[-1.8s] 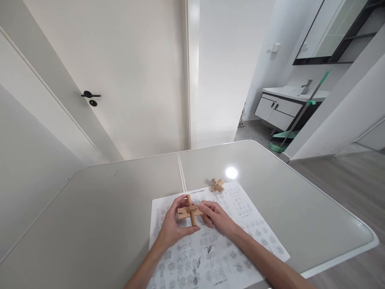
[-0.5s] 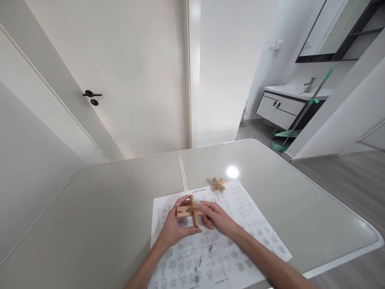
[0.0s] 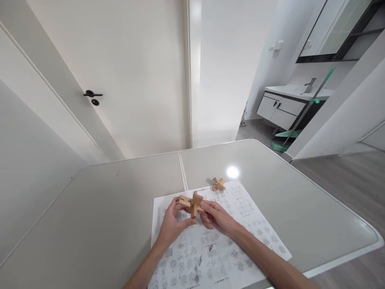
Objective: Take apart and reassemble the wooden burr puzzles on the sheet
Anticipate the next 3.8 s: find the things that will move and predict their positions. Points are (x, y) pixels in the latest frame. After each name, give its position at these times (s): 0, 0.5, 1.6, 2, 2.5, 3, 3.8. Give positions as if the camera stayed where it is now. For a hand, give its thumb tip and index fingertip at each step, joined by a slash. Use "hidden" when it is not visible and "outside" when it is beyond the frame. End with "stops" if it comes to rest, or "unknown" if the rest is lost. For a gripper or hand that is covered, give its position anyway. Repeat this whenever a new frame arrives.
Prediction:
flat notched wooden puzzle piece: (186, 201) (188, 195) (169, 197) stops
flat notched wooden puzzle piece: (196, 201) (194, 211) (185, 208) (190, 207) (186, 198) (190, 209) (178, 200)
flat slotted wooden puzzle piece: (194, 207) (197, 202) (192, 211) (199, 211) (209, 201) (197, 214) (184, 205)
left hand: (198, 220)/(188, 202) (196, 214)/(188, 216) (184, 201)/(188, 206) (185, 201)/(188, 207) (177, 196)/(180, 202) (185, 206)/(182, 209) (184, 208)/(175, 191)
right hand: (202, 202)/(202, 214) (203, 199)/(204, 210) (200, 209)/(195, 210) (202, 208)/(200, 207) (210, 195)/(206, 196) (201, 200)/(203, 200) (201, 201)/(200, 203)

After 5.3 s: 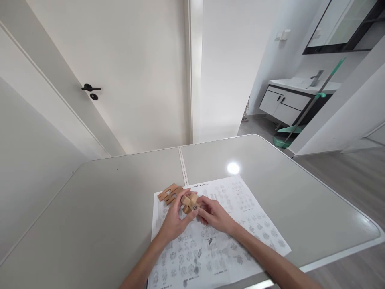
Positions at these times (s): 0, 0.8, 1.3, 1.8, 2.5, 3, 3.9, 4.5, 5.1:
chunky notched wooden block: (187, 208) (192, 212) (190, 219) (191, 214) (191, 211) (188, 209) (189, 210) (191, 219) (191, 215)
chunky notched wooden block: (194, 206) (195, 207) (194, 212) (194, 206) (195, 205) (193, 205) (194, 205) (193, 210) (199, 192)
left hand: (196, 209)/(192, 190) (202, 221)/(195, 195) (202, 227)/(190, 206) (201, 220)/(188, 202) (197, 214)/(191, 201) (196, 212)/(192, 202) (195, 212)/(192, 202) (197, 225)/(190, 213) (190, 224)/(193, 208)
right hand: (196, 208)/(196, 211) (199, 205)/(199, 211) (195, 217)/(192, 218) (196, 210)/(196, 208) (197, 210)/(199, 209) (197, 210)/(199, 211) (196, 209)/(196, 206) (197, 216)/(189, 214) (203, 197)/(197, 196)

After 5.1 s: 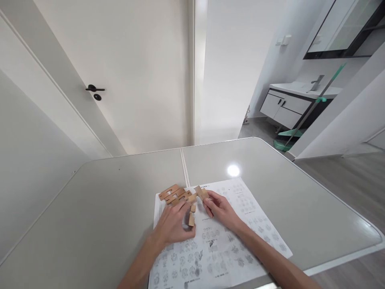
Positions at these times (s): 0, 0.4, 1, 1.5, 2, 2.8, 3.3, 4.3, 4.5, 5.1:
flat notched wooden puzzle piece: (168, 192) (168, 192) (168, 192) (168, 192) (168, 192) (168, 192) (168, 192) (169, 191) (173, 189) (178, 187)
chunky notched wooden block: (192, 199) (191, 200) (188, 203) (187, 205) (185, 208) (185, 208) (181, 209) stops
chunky notched wooden block: (192, 217) (193, 210) (195, 200) (195, 209) (184, 216) stops
chunky notched wooden block: (202, 193) (200, 194) (201, 203) (209, 186) (200, 215) (187, 222) stops
left hand: (192, 225)/(194, 209) (186, 206)/(185, 201) (192, 206)/(189, 214) (189, 214)/(188, 212) (179, 218)/(179, 209) (160, 193)/(158, 196) (160, 192)/(158, 196) (165, 198)/(167, 194) (170, 196)/(172, 194) (181, 198)/(174, 197)
right hand: (206, 198)/(199, 197) (204, 200)/(200, 203) (204, 206)/(199, 215) (211, 190)/(207, 195) (200, 220)/(199, 218) (202, 207)/(203, 211) (199, 212)/(193, 207) (202, 208)/(198, 210) stops

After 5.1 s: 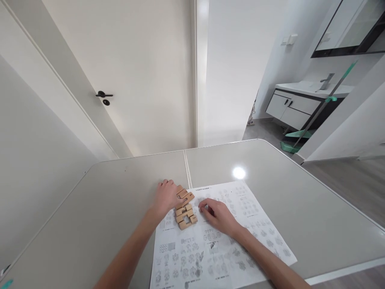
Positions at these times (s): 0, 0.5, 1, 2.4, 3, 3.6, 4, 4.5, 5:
flat notched wooden puzzle piece: (179, 189) (179, 187) (172, 188) (160, 194) (206, 196) (197, 192) (207, 202) (214, 220) (211, 222)
flat notched wooden puzzle piece: (182, 193) (182, 191) (175, 193) (162, 198) (212, 203) (216, 204) stops
flat slotted wooden puzzle piece: (185, 200) (185, 198) (176, 200) (164, 202) (220, 202) (219, 193) (214, 185) (224, 180) (226, 179)
chunky notched wooden block: (183, 210) (183, 210) (183, 210) hidden (171, 197) stops
chunky notched wooden block: (185, 216) (185, 216) (185, 216) hidden (172, 202) stops
chunky notched wooden block: (188, 222) (188, 222) (188, 223) hidden (174, 207) stops
left hand: (184, 199)/(177, 198) (182, 199)/(178, 194) (176, 200)/(170, 195) (164, 207)/(158, 202) (208, 203)/(204, 202) (195, 197)/(198, 190) (204, 203)/(206, 202) (214, 218)/(214, 221) (217, 205)/(213, 204)
right hand: (204, 208)/(201, 211) (203, 208)/(200, 210) (195, 231)/(188, 207) (170, 218)/(164, 208) (210, 195)/(205, 203) (213, 197)/(220, 199) (218, 185)/(210, 190) (226, 178)/(223, 187) (227, 178)/(220, 186)

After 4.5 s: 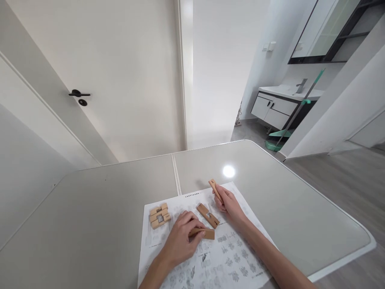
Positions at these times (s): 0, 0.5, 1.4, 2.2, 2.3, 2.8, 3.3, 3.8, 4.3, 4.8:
flat notched wooden puzzle piece: (208, 215) (210, 218) (199, 201) (196, 204) (197, 203) (196, 202) (196, 205) (201, 202) (198, 197) (201, 204)
flat slotted wooden puzzle piece: (215, 189) (214, 189) (205, 193) (206, 193) (205, 193) (205, 193) (204, 195) (198, 204) stops
left hand: (205, 231)/(206, 233) (208, 214)/(204, 214) (193, 206)/(196, 213) (193, 207)/(195, 214) (193, 207)/(195, 215) (191, 204)/(194, 212) (194, 207)/(196, 215) (196, 207)/(199, 215) (192, 205)/(195, 214) (194, 209)/(196, 217)
right hand: (217, 184)/(214, 194) (218, 185)/(211, 193) (210, 194)/(204, 205) (209, 197)/(201, 187) (208, 198)/(201, 187) (207, 201)/(202, 187) (208, 203)/(201, 188) (200, 214)/(193, 196) (202, 216)/(194, 198) (200, 211)/(198, 215)

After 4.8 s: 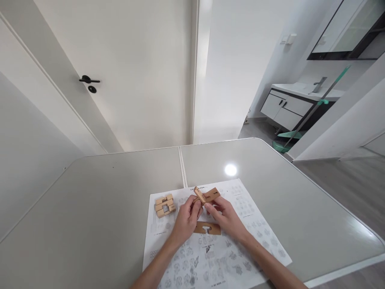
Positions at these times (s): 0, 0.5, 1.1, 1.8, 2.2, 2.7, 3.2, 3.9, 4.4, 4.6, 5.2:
flat notched wooden puzzle piece: (207, 228) (206, 227) (232, 213) (202, 202) (200, 210) (196, 210) (192, 217) (188, 223) (230, 182) (231, 182) (226, 182)
flat notched wooden puzzle piece: (211, 195) (205, 189) (213, 199) (199, 221) (198, 224) (195, 224) (197, 217) (190, 235) (232, 179) (233, 179) (226, 180)
flat slotted wooden puzzle piece: (201, 197) (199, 195) (206, 203) (201, 226) (200, 229) (196, 226) (197, 227) (198, 225) (230, 183) (231, 183) (226, 183)
left hand: (200, 200)/(201, 208) (196, 197)/(196, 207) (202, 201)/(201, 211) (196, 200)/(201, 202) (199, 204)/(198, 210) (194, 198)/(195, 211) (195, 199)/(204, 208) (200, 203)/(208, 218) (199, 201)/(211, 206) (200, 202)/(211, 207) (206, 207)/(218, 215)
right hand: (206, 202)/(203, 206) (212, 231)/(211, 221) (235, 200)/(232, 209) (206, 194)/(205, 200) (203, 202)/(201, 208) (207, 201)/(204, 208) (205, 214)/(205, 216) (203, 233)/(206, 246) (233, 186)/(231, 193) (234, 184)/(232, 192) (230, 188)/(232, 200)

